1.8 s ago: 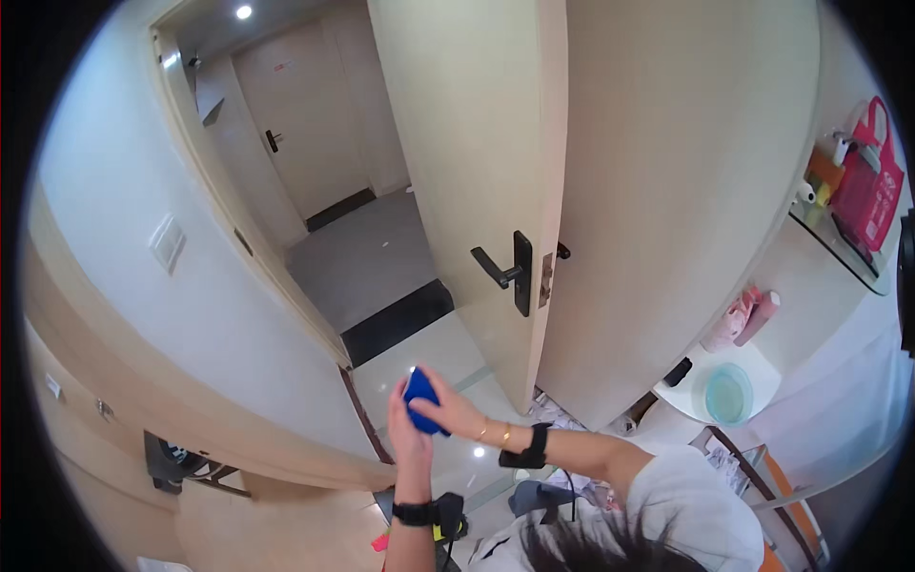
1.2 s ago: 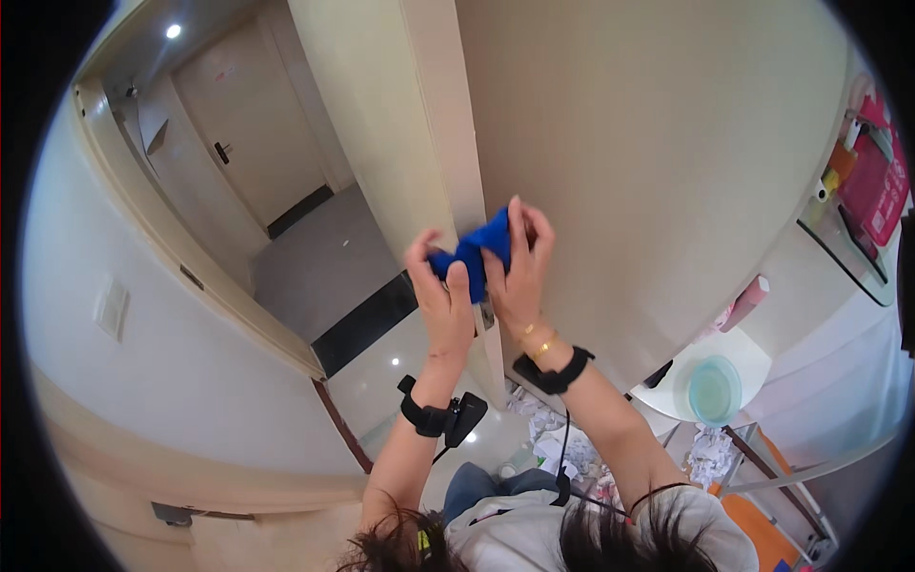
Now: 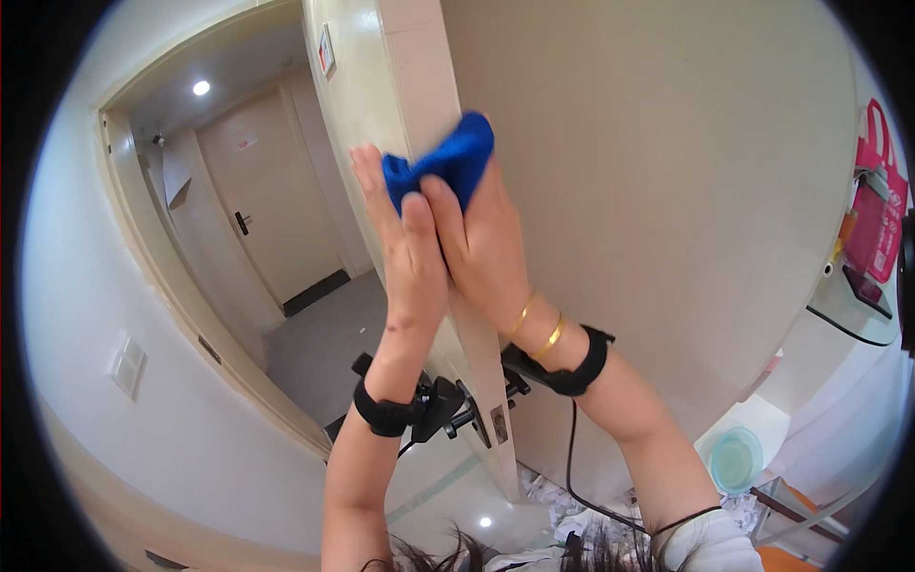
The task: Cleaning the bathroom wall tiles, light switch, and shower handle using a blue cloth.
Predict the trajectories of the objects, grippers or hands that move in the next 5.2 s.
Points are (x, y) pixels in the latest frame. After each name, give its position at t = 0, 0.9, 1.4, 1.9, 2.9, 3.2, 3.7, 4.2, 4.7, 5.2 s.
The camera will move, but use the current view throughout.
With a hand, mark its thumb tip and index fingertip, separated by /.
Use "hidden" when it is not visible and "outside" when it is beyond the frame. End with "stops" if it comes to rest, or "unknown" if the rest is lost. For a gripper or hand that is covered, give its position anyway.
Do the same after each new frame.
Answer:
blue cloth: (440, 164) (347, 411) (377, 464) (328, 503) (314, 459) (330, 465) (333, 468) (329, 472) (329, 470) (338, 483)
cream door with black handle: (407, 143) (299, 257) (288, 336) (287, 355) (289, 354) (291, 352) (295, 359) (294, 366) (289, 358) (287, 354)
left hand: (410, 199)/(368, 151) (319, 429)/(316, 387) (263, 446)/(274, 407) (335, 497)/(311, 491) (312, 452)/(300, 454) (323, 459)/(311, 463) (321, 462)/(315, 460) (316, 467)/(308, 462) (315, 466)/(311, 463) (325, 481)/(319, 478)
right hand: (425, 188)/(478, 129) (356, 416)/(353, 355) (383, 452)/(384, 433) (346, 499)/(333, 492) (330, 442)/(341, 431) stops

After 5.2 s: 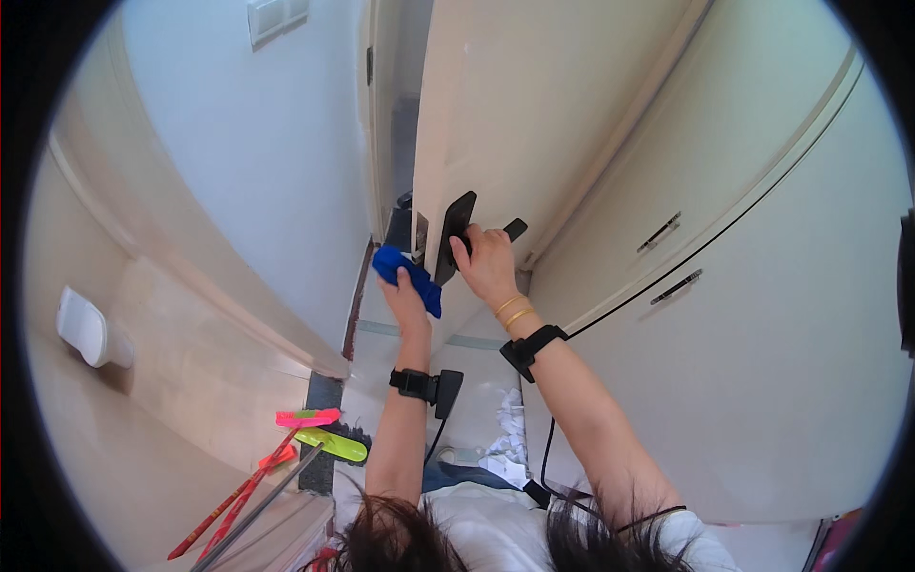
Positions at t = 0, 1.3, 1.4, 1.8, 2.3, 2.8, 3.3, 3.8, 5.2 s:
blue cloth: (407, 277) (424, 264) (424, 263) (420, 272) (422, 276) (422, 233) (426, 164) (418, 136) (390, 153)
cream door with black handle: (522, 129) (525, 131) (527, 128) (522, 127) (517, 125) (516, 128) (528, 117) (531, 121) (444, 27)
left hand: (398, 266)/(392, 258) (416, 264)/(400, 251) (415, 263)/(400, 251) (415, 264)/(402, 257) (414, 261)/(402, 256) (422, 232)/(407, 216) (434, 180)/(402, 150) (443, 150)/(394, 121) (385, 154)/(389, 148)
right hand: (454, 238)/(468, 240) (452, 236)/(466, 237) (454, 232)/(469, 233) (454, 234)/(468, 234) (452, 234)/(466, 235) (461, 234)/(468, 236) (462, 238)/(469, 241) (447, 248)/(464, 242) (397, 163)/(405, 145)

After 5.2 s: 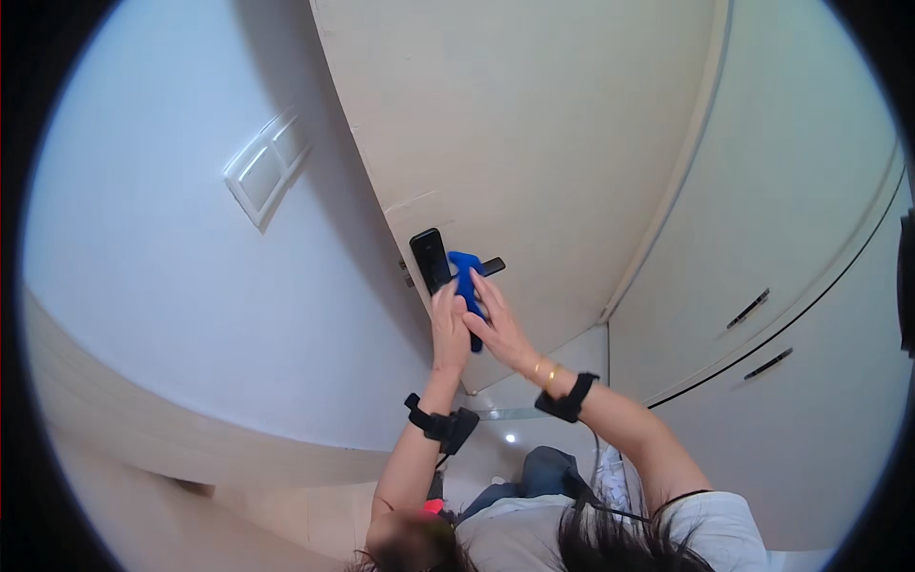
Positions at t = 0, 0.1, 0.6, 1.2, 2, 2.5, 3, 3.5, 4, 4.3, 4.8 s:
blue cloth: (467, 286) (497, 307) (438, 222) (440, 214) (443, 211) (454, 186) (314, 102) (279, 139) (242, 182) (302, 134) (317, 144)
cream door with black handle: (522, 164) (514, 133) (521, 87) (521, 56) (469, 60) (472, 44) stops
left hand: (462, 291)/(464, 275) (472, 289)/(484, 277) (410, 227)/(433, 224) (408, 214)/(424, 213) (409, 212)/(418, 214) (424, 206)/(440, 212) (329, 207)/(320, 180) (327, 173)/(263, 168) (317, 185)/(241, 188) (349, 190)/(296, 171) (334, 176)/(281, 156)
right hand: (478, 300)/(481, 272) (491, 296)/(490, 284) (447, 250)/(435, 223) (450, 222)/(445, 204) (456, 217)/(446, 198) (468, 173)/(462, 173) (309, 137)/(311, 108) (283, 189)/(276, 143) (260, 232)/(237, 200) (290, 179)/(292, 138) (299, 164)/(323, 132)

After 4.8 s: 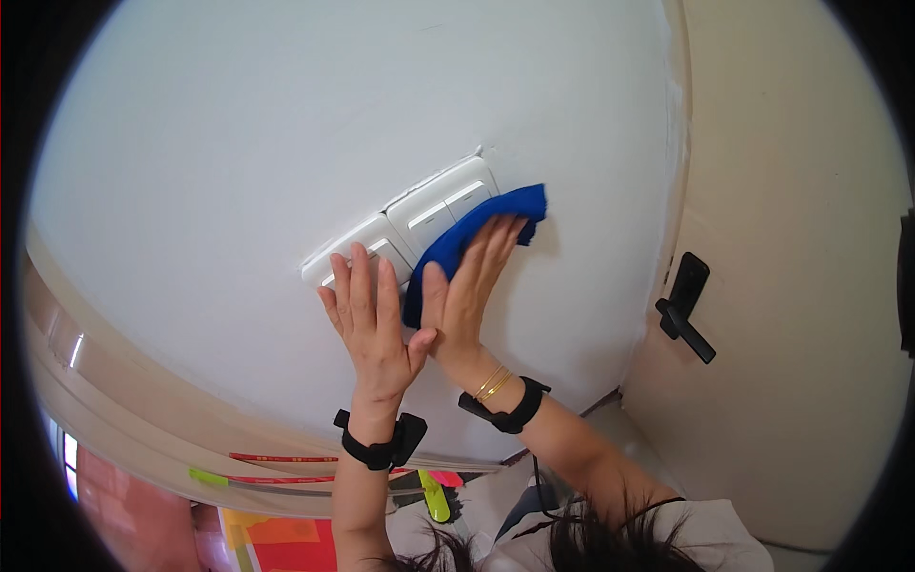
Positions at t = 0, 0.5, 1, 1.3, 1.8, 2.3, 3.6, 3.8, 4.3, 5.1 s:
blue cloth: (469, 233) (472, 202) (350, 235) (360, 278) (443, 178) (409, 260) (482, 207) (439, 194) (417, 279) (290, 440)
left hand: (436, 327)/(379, 256) (403, 358)/(342, 279) (372, 362)/(316, 293) (399, 355)/(338, 308) (493, 294)/(453, 233) (467, 349)/(399, 319) (424, 308)/(343, 284) (417, 315)/(336, 287) (426, 358)/(379, 314) (309, 453)/(281, 443)
right hand: (420, 263)/(494, 209) (433, 230)/(502, 171) (336, 315)/(316, 270) (350, 340)/(326, 306) (398, 257)/(432, 183) (384, 329)/(374, 280) (458, 250)/(485, 187) (428, 270)/(417, 213) (414, 346)/(403, 297) (319, 438)/(296, 435)

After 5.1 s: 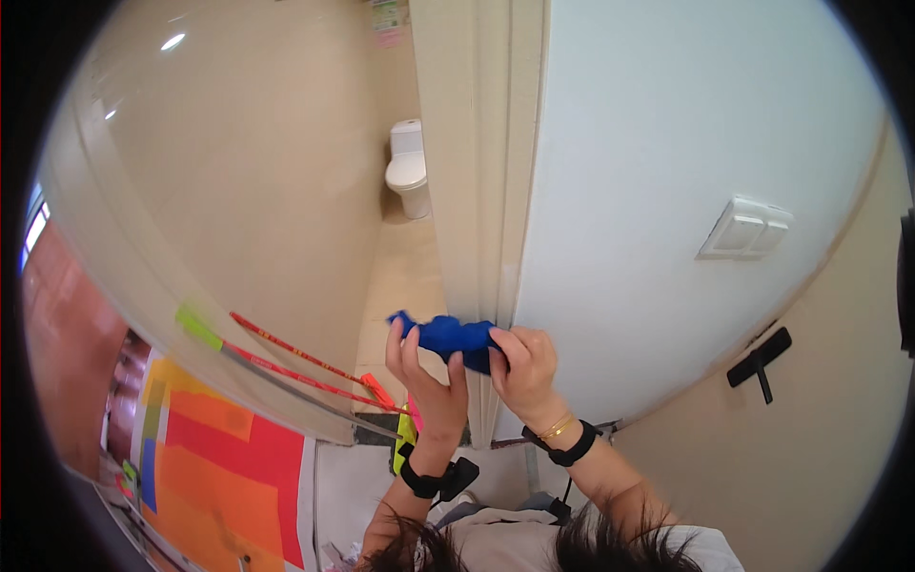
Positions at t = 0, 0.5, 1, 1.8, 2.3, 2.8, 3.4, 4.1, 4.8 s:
blue cloth: (450, 337) (486, 350) (503, 239) (491, 325) (485, 352) (494, 288) (487, 331) (484, 353) (469, 382)
left hand: (460, 363)/(437, 337) (496, 364)/(461, 327) (497, 279)/(439, 199) (496, 339)/(457, 292) (479, 367)/(463, 334) (529, 324)/(463, 271) (506, 354)/(472, 319) (505, 363)/(464, 333) (450, 371)/(452, 366)
right hand: (496, 347)/(487, 335) (493, 367)/(495, 349) (498, 282)/(515, 241) (502, 345)/(498, 325) (497, 378)/(492, 364) (500, 353)/(518, 312) (472, 363)/(484, 321) (470, 360)/(468, 332) (499, 389)/(487, 368)

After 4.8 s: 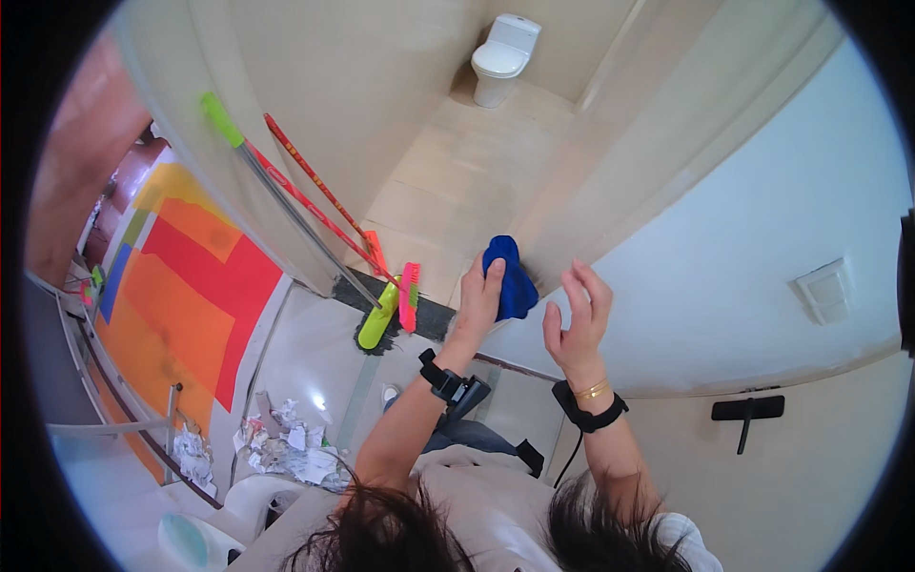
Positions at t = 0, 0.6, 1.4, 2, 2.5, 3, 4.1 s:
blue cloth: (510, 279) (413, 251) (304, 219) (313, 193) (313, 187) (323, 189) (311, 232)
green mop with metal pole: (293, 222) (293, 222) (279, 198) (269, 207) (270, 207) (269, 215) (259, 222)
red-handled broom with pink head: (317, 214) (317, 214) (317, 214) (294, 197) (297, 199) (305, 199) (289, 238)
red-handled broom with orange head: (317, 182) (317, 182) (310, 174) (297, 189) (294, 186) (302, 187) (303, 227)
left hand: (498, 257)/(497, 253) (381, 226)/(421, 231) (272, 187)/(258, 194) (270, 187)/(265, 193) (273, 188)/(266, 192) (273, 196)/(264, 198) (273, 205)/(267, 208)
right hand: (553, 301)/(562, 272) (404, 239)/(427, 206) (295, 186)/(304, 180) (283, 170)/(294, 155) (282, 173)/(285, 160) (290, 178)/(291, 169) (281, 217)/(282, 208)

